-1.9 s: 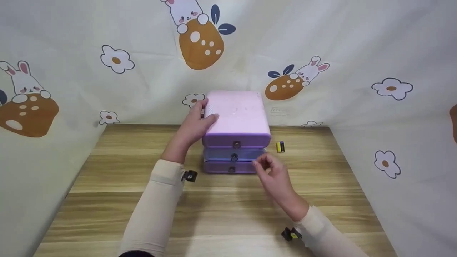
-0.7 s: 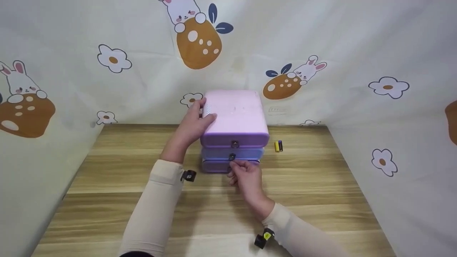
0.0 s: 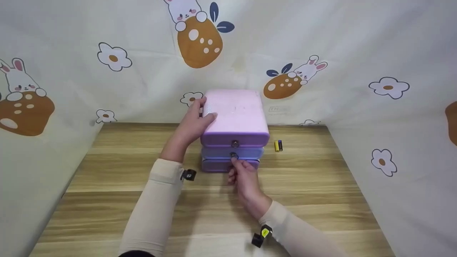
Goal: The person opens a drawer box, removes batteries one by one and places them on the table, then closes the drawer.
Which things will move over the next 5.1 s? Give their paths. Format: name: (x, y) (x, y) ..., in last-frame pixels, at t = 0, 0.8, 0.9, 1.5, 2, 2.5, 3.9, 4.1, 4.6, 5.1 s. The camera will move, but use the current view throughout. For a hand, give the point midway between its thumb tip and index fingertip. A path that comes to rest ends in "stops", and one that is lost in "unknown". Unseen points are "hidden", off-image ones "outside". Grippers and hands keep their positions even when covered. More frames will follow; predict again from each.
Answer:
blue plastic drawer: (232, 153) (233, 153) (232, 155) (234, 161) (234, 165) (235, 169) (234, 174) stops
right hand: (229, 165) (228, 168) (228, 169) (231, 180) (231, 189) (232, 196) (230, 208) (228, 208) (233, 206) (224, 176)

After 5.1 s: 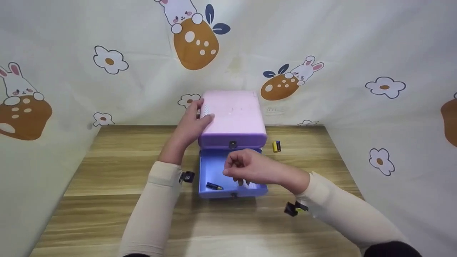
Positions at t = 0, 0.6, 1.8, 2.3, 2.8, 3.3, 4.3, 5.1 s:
black battery: (214, 186) (214, 186) hidden hidden (217, 174) (230, 165) (288, 136) (290, 133)
right hand: (223, 176) (210, 183) (211, 186) (214, 184) (217, 181) (228, 171) (281, 134) (283, 131)

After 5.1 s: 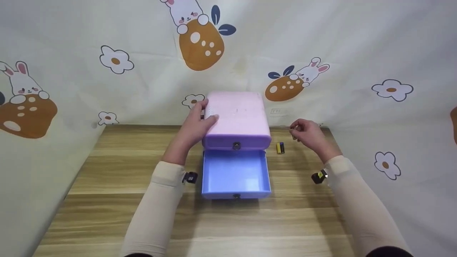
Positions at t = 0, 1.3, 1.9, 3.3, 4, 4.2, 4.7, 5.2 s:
black battery: (294, 135) (286, 147) stops
right hand: (287, 132) (282, 145) (282, 146) (285, 129) (227, 165) (220, 176) (214, 185) (217, 187)

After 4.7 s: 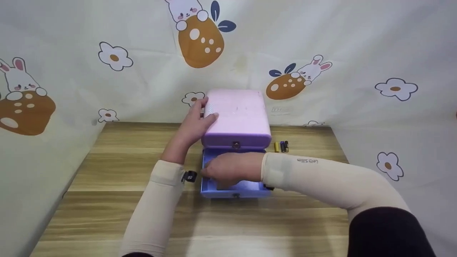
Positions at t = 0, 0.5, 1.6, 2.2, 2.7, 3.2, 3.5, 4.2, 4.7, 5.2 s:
green and gold battery: hidden hidden (216, 180) (224, 167) (246, 157) (276, 144) (290, 136) (299, 134) (297, 136) (294, 139)
right hand: (213, 184) (216, 186) (216, 184) (219, 172) (242, 161) (273, 147) (286, 138) (296, 133) (293, 136) (291, 139)

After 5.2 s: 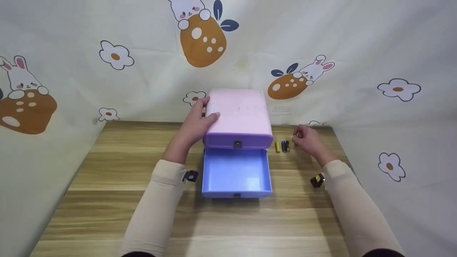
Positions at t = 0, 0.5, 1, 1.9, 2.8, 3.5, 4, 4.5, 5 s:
right hand: (292, 139) (288, 142) (287, 145) (287, 142) (233, 219) (227, 207) (229, 208) (232, 200) (231, 189)

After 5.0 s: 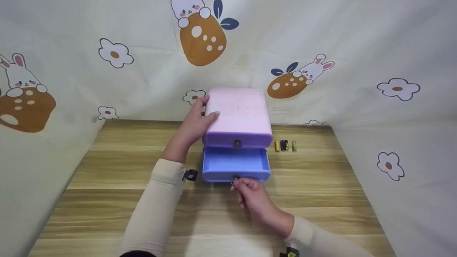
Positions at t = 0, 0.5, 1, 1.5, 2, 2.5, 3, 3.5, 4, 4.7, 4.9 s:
blue plastic drawer: (236, 166) (236, 159) (234, 155) stops
right hand: (230, 188) (228, 172) (227, 167) (226, 164) (228, 164) (226, 178) (227, 179) (231, 176) (230, 177) (231, 180) (230, 184)

